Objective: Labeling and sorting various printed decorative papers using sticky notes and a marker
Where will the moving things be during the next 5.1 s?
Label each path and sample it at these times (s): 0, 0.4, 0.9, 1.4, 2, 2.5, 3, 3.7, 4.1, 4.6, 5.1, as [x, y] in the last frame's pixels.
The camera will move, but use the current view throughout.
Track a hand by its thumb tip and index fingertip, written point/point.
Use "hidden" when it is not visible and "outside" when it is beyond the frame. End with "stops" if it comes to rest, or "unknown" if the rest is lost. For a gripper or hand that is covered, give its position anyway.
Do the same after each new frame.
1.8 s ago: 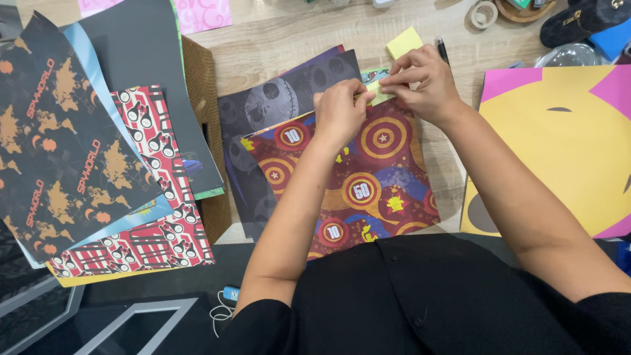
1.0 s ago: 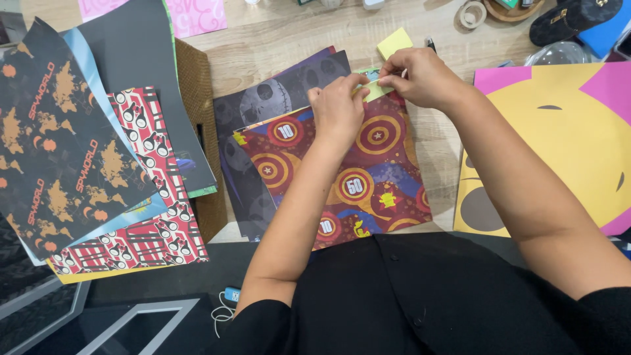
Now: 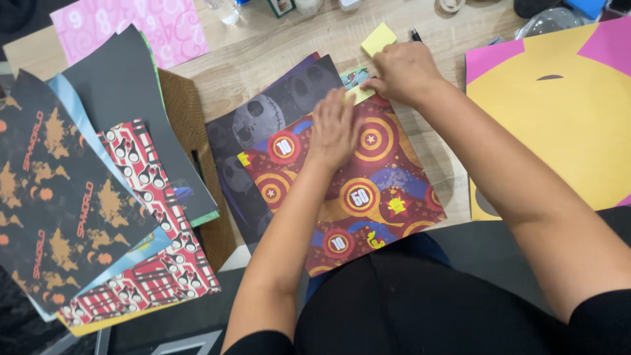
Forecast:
black pen: [416, 36] [419, 66] [365, 77] [385, 77] [380, 82] [383, 83] [385, 81] [386, 81] [387, 81] [398, 72] [408, 90]
left hand: [363, 119]/[353, 92] [366, 134]/[355, 100] [365, 133]/[352, 102] [367, 135]/[352, 102] [366, 135]/[353, 103] [365, 135]/[353, 103] [366, 134]/[353, 102] [365, 134]/[352, 102] [365, 134]/[352, 103] [365, 133]/[352, 102] [366, 136]/[352, 111]
right hand: [361, 86]/[387, 72] [415, 64]/[435, 60] [349, 76]/[349, 65] [360, 80]/[371, 91] [360, 81]/[372, 90] [363, 80]/[373, 90] [367, 79]/[376, 89] [369, 79]/[378, 88] [370, 78]/[379, 88] [370, 68]/[379, 81] [406, 98]/[419, 96]

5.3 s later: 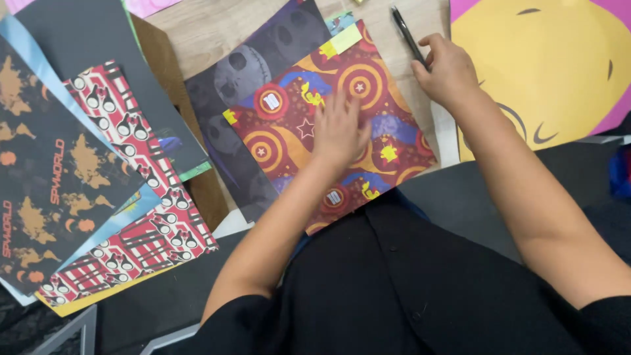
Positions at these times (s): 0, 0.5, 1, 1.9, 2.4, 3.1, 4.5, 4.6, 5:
black pen: [410, 41] [423, 65] stops
left hand: [369, 121]/[357, 97] [385, 202]/[384, 177] [380, 180]/[409, 156] [388, 204]/[386, 176] [377, 179]/[389, 144] [392, 204]/[390, 170] [398, 198]/[391, 175] [397, 197]/[391, 174] [387, 182]/[382, 178]
right hand: [415, 61]/[422, 45] [440, 161]/[432, 145] [434, 156]/[431, 148] [402, 174]/[407, 161] [402, 176]/[410, 163] [394, 184]/[405, 165] stops

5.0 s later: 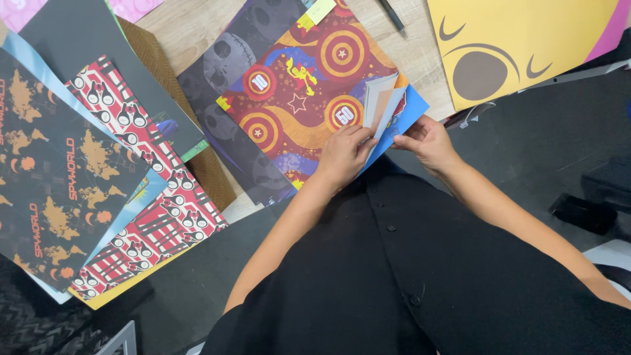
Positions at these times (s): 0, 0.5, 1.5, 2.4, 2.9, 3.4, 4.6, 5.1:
black pen: [391, 14] [391, 14] [391, 14] [391, 14] [391, 14] outside outside outside
left hand: [378, 140]/[373, 137] [388, 149]/[383, 127] [389, 152]/[385, 124] [388, 157]/[385, 127] [381, 150]/[392, 122] [348, 79]/[334, 45] [351, 61]/[322, 28] [351, 60]/[321, 27]
right hand: [389, 139]/[396, 120] [384, 137]/[396, 116] [383, 133]/[396, 115] [385, 134]/[398, 115] [421, 95]/[414, 87] [381, 25]/[410, 21] [320, 9]/[332, 14] [322, 8]/[334, 14]

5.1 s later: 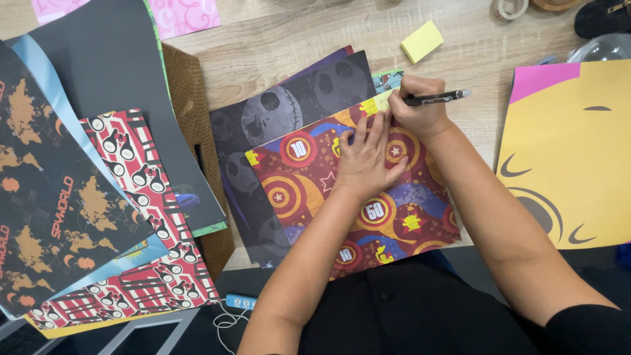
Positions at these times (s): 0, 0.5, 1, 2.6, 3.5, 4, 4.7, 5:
black pen: [433, 98] [434, 100] [471, 54] [461, 78] stops
paper stack with maroon target-print top sheet: [354, 188] [354, 188] [354, 188] hidden [591, 168] stops
dark skull-print paper: [271, 117] [271, 117] [271, 117] [320, 166] [317, 191] [319, 202] [310, 227] [307, 240]
purple patterned paper: hidden hidden hidden [398, 152] [398, 152] [393, 138] [416, 225] [359, 227]
red bat-print paper: hidden hidden hidden hidden [432, 178] [432, 178] [432, 178] [352, 156]
left hand: [407, 159]/[388, 115] [407, 159]/[389, 113] [366, 161]/[349, 108] [346, 161]/[336, 136] [325, 133]/[318, 114] [317, 136]/[313, 139] [294, 157]/[295, 158] [273, 165]/[272, 170]
right hand: [395, 90]/[406, 103] [399, 89]/[409, 102] [434, 72]/[440, 86] unknown

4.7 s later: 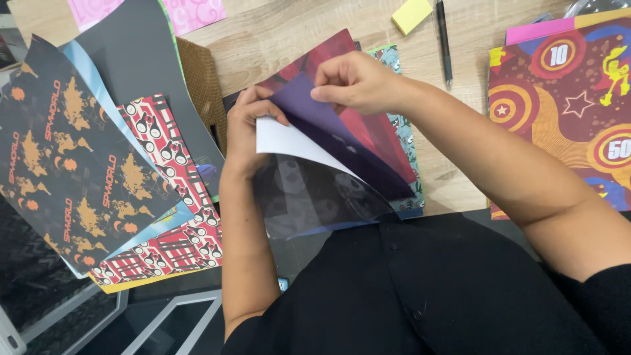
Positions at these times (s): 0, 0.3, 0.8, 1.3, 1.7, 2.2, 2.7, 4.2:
dark skull-print paper: [311, 192] [308, 203] [301, 212] [332, 199] [329, 212] [306, 246] [308, 240] [297, 263]
purple patterned paper: [325, 128] [308, 150] [302, 183] [342, 170] [373, 204] [338, 267] [357, 275] hidden
red bat-print paper: [360, 120] [337, 120] [334, 130] [367, 160] [370, 196] [342, 228] [348, 225] [345, 257]
dark swirl-print paper with skeleton: hidden hidden hidden [347, 116] [347, 116] [335, 132] [343, 131] [325, 194]
navy paper with round white icons: hidden hidden hidden hidden hidden hidden [347, 58] [336, 127]
left hand: [289, 125]/[289, 125] [270, 133]/[268, 136] [271, 144]/[275, 147] [309, 133]/[296, 137] [318, 173]/[330, 158] [324, 89]/[315, 46] [309, 85]/[320, 74] [316, 69]/[312, 68]
right hand: [314, 90]/[321, 100] [350, 54]/[344, 25] [348, 42]/[356, 46] [345, 140]/[342, 134] [379, 199]/[363, 187] [391, 228]/[364, 226] [401, 217]/[372, 212] [379, 226]/[356, 218]

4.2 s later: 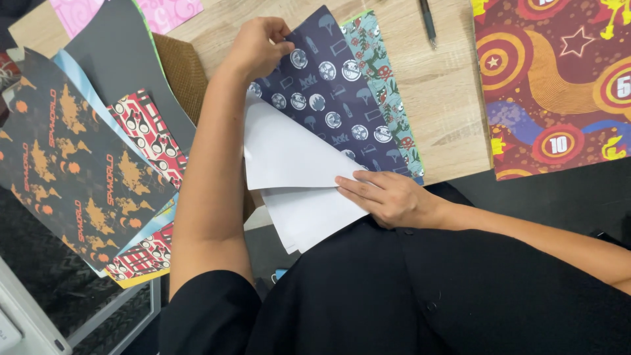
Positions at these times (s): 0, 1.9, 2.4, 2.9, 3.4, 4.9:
dark skull-print paper: [286, 237] [289, 259] [289, 258] [289, 257] [288, 255] [399, 59]
red bat-print paper: [315, 215] [323, 243] [322, 242] [321, 240] [319, 237] hidden
dark swirl-print paper with skeleton: [291, 156] [277, 206] [276, 203] [269, 197] [263, 195] hidden
left hand: [292, 46]/[287, 46] [275, 48]/[276, 44] unknown
right hand: [365, 192]/[341, 187] [368, 231]/[348, 221] [365, 229]/[347, 220] [357, 213]/[346, 215] [358, 213]/[344, 212] [564, 21]/[571, 40]

